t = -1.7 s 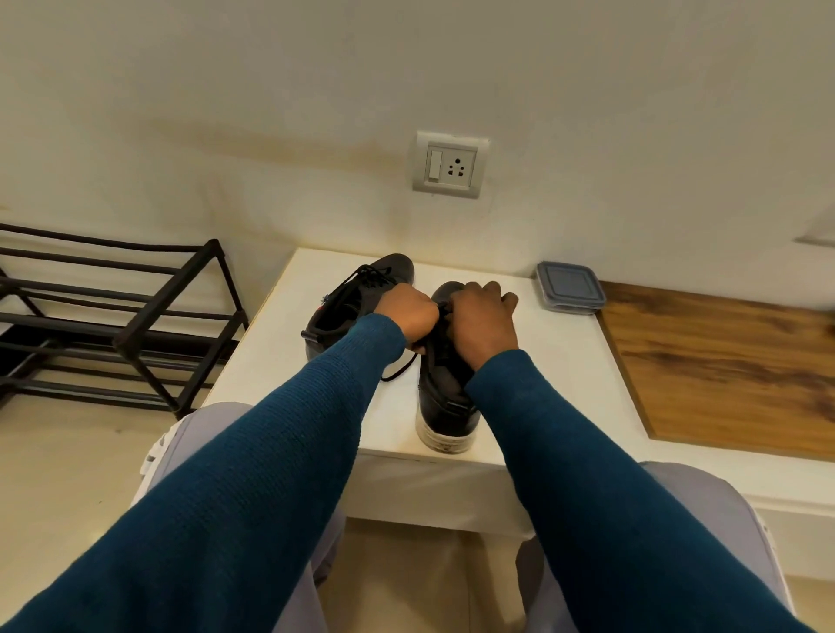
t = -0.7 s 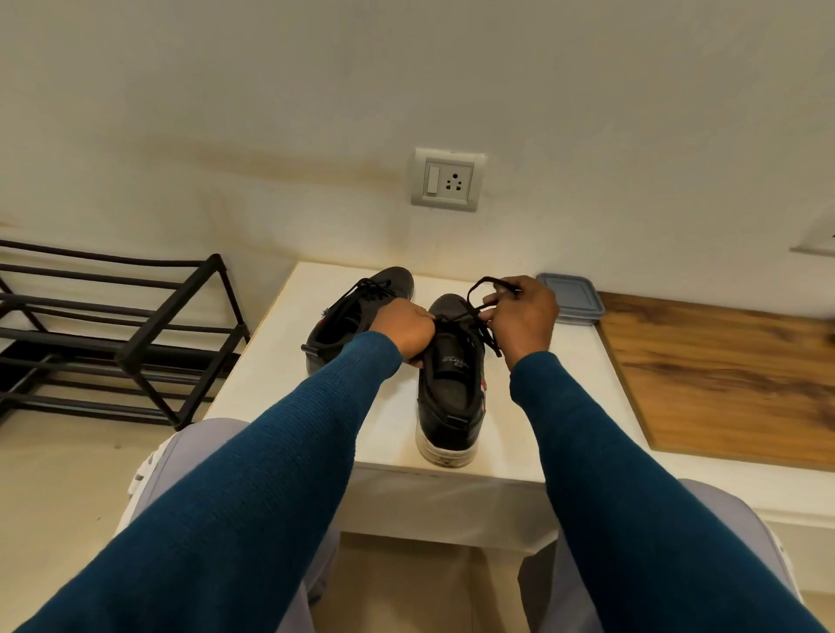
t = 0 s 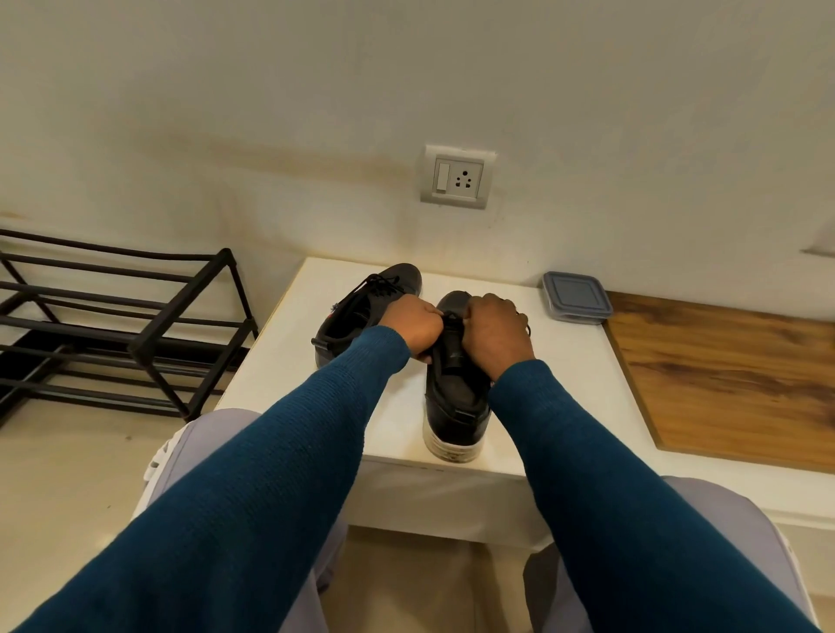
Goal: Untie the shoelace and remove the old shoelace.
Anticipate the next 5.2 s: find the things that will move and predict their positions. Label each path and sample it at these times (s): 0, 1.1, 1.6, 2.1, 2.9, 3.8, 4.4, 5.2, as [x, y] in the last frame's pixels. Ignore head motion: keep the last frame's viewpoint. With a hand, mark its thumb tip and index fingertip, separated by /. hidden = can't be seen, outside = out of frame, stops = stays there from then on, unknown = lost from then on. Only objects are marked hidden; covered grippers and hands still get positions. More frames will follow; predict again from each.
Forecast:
black shoelace: [458, 322] [518, 334] [459, 317] [482, 321] [464, 315] [480, 322] [482, 320] [456, 291]
left hand: [427, 331]/[449, 330] [426, 331]/[446, 333] [436, 326]/[446, 299] [459, 329]/[458, 315] [428, 293]/[432, 294] [469, 331]/[470, 322] [468, 338]/[467, 318] [466, 335]/[463, 318]
right hand: [475, 321]/[472, 314] [462, 318]/[460, 311] [477, 316]/[483, 320] [489, 337]/[473, 336] [495, 341]/[485, 350] stops

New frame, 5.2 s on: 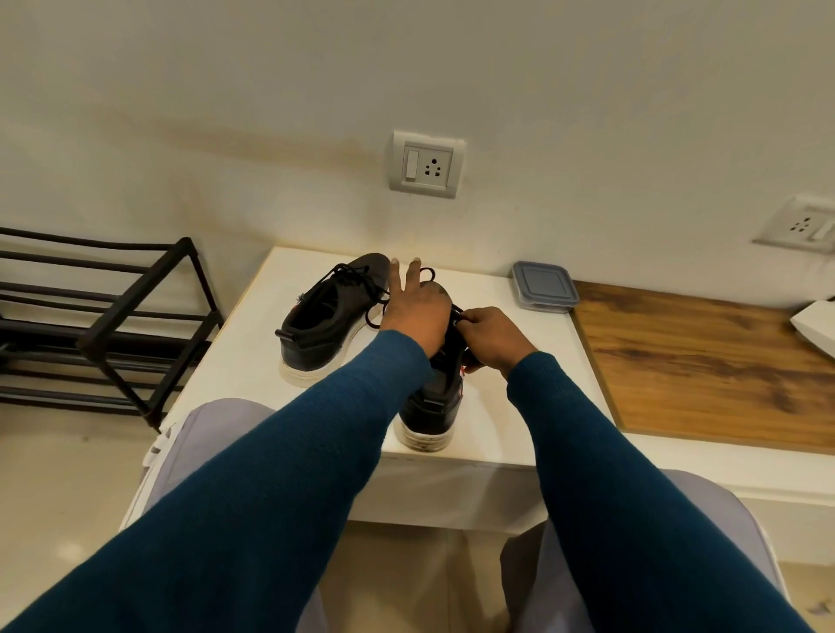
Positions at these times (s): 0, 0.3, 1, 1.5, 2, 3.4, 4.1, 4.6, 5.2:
black sneaker with white sole: [437, 372] [430, 368] [429, 368] [430, 367] [432, 359] [420, 367] [419, 367] [415, 364] [412, 364]
black shoelace: [425, 281] [403, 243] [444, 312] [451, 310] [527, 299] [508, 356] [505, 343] [493, 343] [513, 352]
left hand: [435, 325]/[433, 308] [381, 237]/[390, 242] [424, 298]/[406, 306] [410, 318]/[406, 311] [406, 309]/[418, 287] [402, 308]/[411, 295] [401, 309]/[413, 297] [396, 310]/[406, 293] [388, 309]/[381, 304]
right hand: [463, 327]/[451, 338] [465, 327]/[451, 337] [461, 315]/[452, 303] [467, 322]/[465, 319] [591, 270]/[586, 251] [478, 310]/[488, 313] [492, 312]/[502, 323] [484, 296]/[481, 303] [489, 265]/[486, 270]

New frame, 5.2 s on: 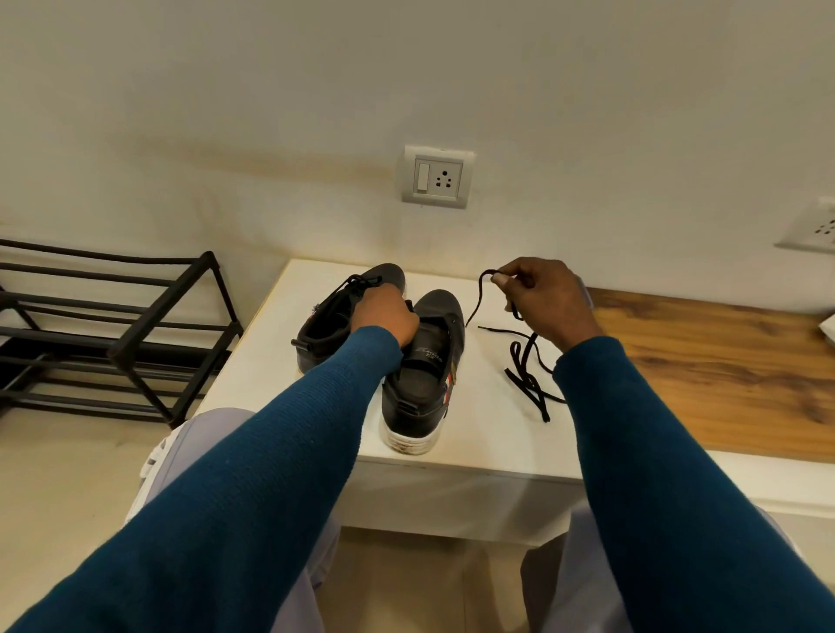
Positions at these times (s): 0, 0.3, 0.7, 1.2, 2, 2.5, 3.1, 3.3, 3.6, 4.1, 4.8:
black shoelace: [524, 360] [528, 362] [538, 361] [526, 363] [515, 368] [514, 363] [512, 363] [497, 378] [460, 303] [433, 298] [445, 270]
left hand: [400, 318]/[393, 313] [453, 277]/[458, 277] [471, 269]/[490, 291] [494, 292]/[503, 329] [458, 284]/[465, 311] [468, 285]/[487, 315] [472, 289]/[494, 310] [432, 235]/[457, 249] [432, 256]/[444, 287] [419, 238]/[438, 254] [427, 230]/[435, 254]
right hand: [499, 274]/[496, 279] [497, 288]/[490, 290] [524, 256]/[513, 257] [514, 283]/[500, 293] [462, 292]/[471, 303] [484, 269]/[485, 278] [487, 274]/[484, 291] [440, 309]/[437, 325] [433, 305]/[437, 313] [431, 326]/[430, 335] [448, 300]/[447, 320]

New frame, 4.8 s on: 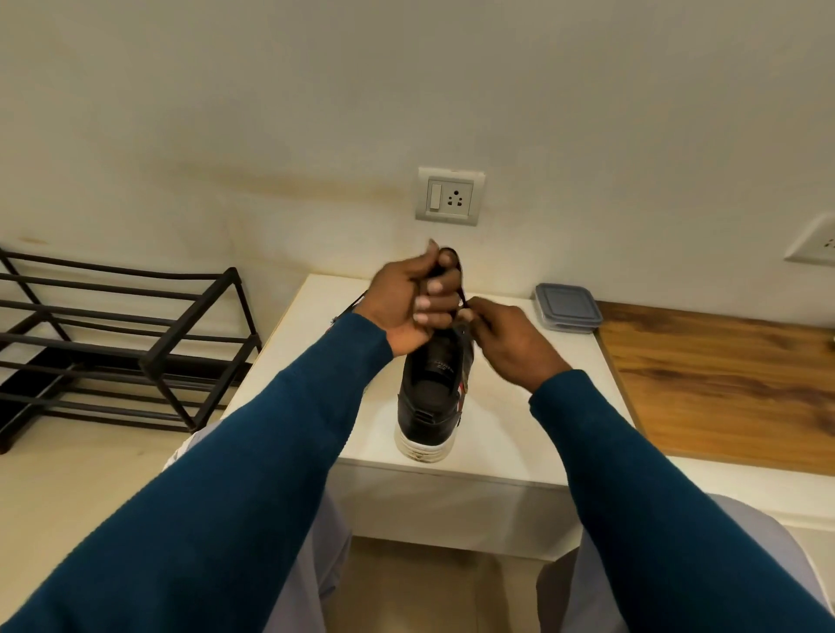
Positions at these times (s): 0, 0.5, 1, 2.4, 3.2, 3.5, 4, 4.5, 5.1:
black sneaker with white sole: [433, 382] [433, 382] [433, 382] [433, 382] [433, 382] [433, 382] [433, 382] [433, 382] [406, 380]
black sneaker with white sole: [358, 323] [358, 323] [358, 323] [358, 323] [358, 323] [358, 323] [358, 323] [358, 323] [313, 310]
black shoelace: [458, 283] [459, 310] [413, 285] [452, 308] [475, 288] [488, 276] [491, 298] stops
black shoelace: [350, 307] [350, 307] [350, 307] [350, 307] [350, 307] [350, 307] [350, 307] [350, 307] [288, 263]
left hand: [441, 246]/[449, 268] [437, 269]/[445, 303] [402, 231]/[429, 252] [432, 289]/[459, 290] [473, 282]/[493, 287] [485, 281]/[494, 280] [434, 275]/[452, 277] [396, 276]/[399, 282] [333, 309]/[312, 318]
right hand: [460, 312]/[459, 331] [449, 306]/[449, 313] [431, 329]/[428, 332] [454, 310]/[444, 308] [474, 306]/[472, 306] [499, 289]/[497, 288] [504, 306]/[497, 302] [494, 309]/[497, 315] [432, 336]/[436, 336]

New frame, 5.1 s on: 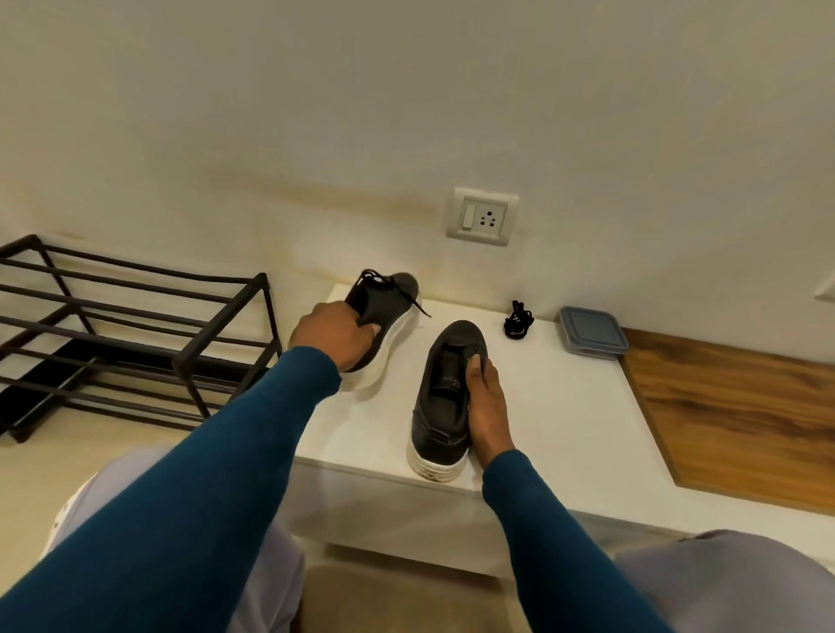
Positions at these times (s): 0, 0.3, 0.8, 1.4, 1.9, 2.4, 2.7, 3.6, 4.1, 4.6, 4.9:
black sneaker with white sole: [446, 398] [371, 389] [392, 363] stops
black sneaker with white sole: [374, 325] [377, 270] [475, 325] [486, 404] [476, 399] stops
black shoelace: [380, 283] [375, 217] [494, 291] [501, 363] [560, 311] [501, 364] [498, 365] [502, 358] [505, 359] [488, 362] [489, 363]
left hand: [371, 322]/[349, 330] [380, 275]/[357, 289] [479, 347]/[452, 342] [488, 371]/[456, 382] [479, 378]/[464, 368] [425, 287]/[409, 276] [466, 344]/[474, 342] [470, 352]/[464, 339] [424, 269]/[425, 252] [454, 335]/[455, 309] [466, 366]/[471, 368]
right hand: [468, 355]/[467, 355] [408, 333]/[415, 341] [533, 326]/[535, 317] [509, 367]/[506, 366] [625, 259]/[625, 264] [559, 329]/[554, 335] [516, 348]/[515, 343] [524, 334]/[515, 319] [617, 315]/[615, 303] [492, 360]/[497, 354] [500, 365]/[488, 355]

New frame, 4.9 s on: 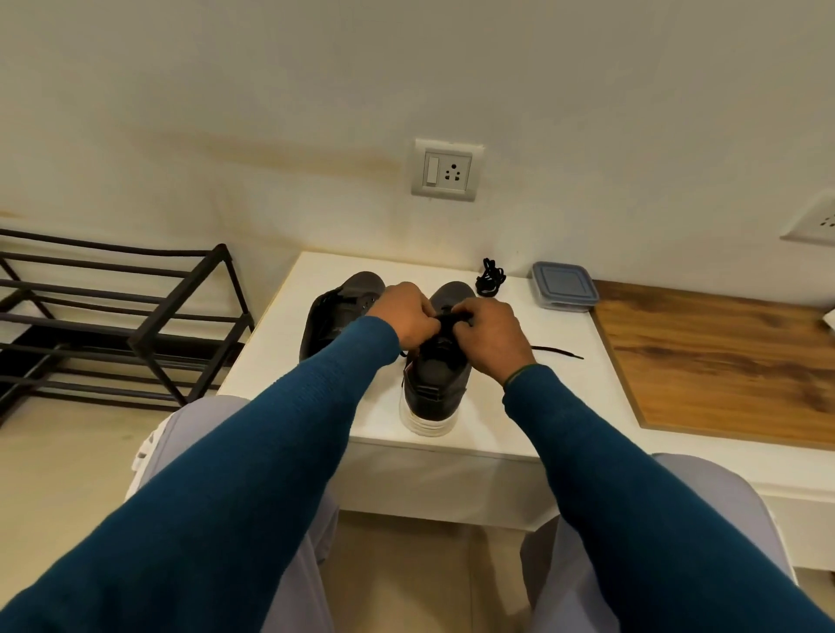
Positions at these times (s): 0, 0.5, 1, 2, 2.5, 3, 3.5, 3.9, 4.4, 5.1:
black shoelace: [449, 320] [451, 323] [443, 325] [444, 325] [491, 345] [468, 327] [463, 313] [468, 328] [468, 327] [457, 313]
left hand: [430, 325]/[436, 327] [431, 332]/[440, 330] [430, 336]/[439, 332] [433, 331]/[442, 328] [434, 328]/[446, 309] [441, 310]/[437, 312] [420, 285]/[427, 285] [455, 309]/[457, 310] [461, 314]/[458, 314] [421, 260]/[422, 267]
right hand: [464, 322]/[452, 313] [478, 313]/[477, 316] [459, 304]/[454, 307] [443, 328]/[446, 315] [498, 309]/[512, 302] [482, 331]/[472, 345] stops

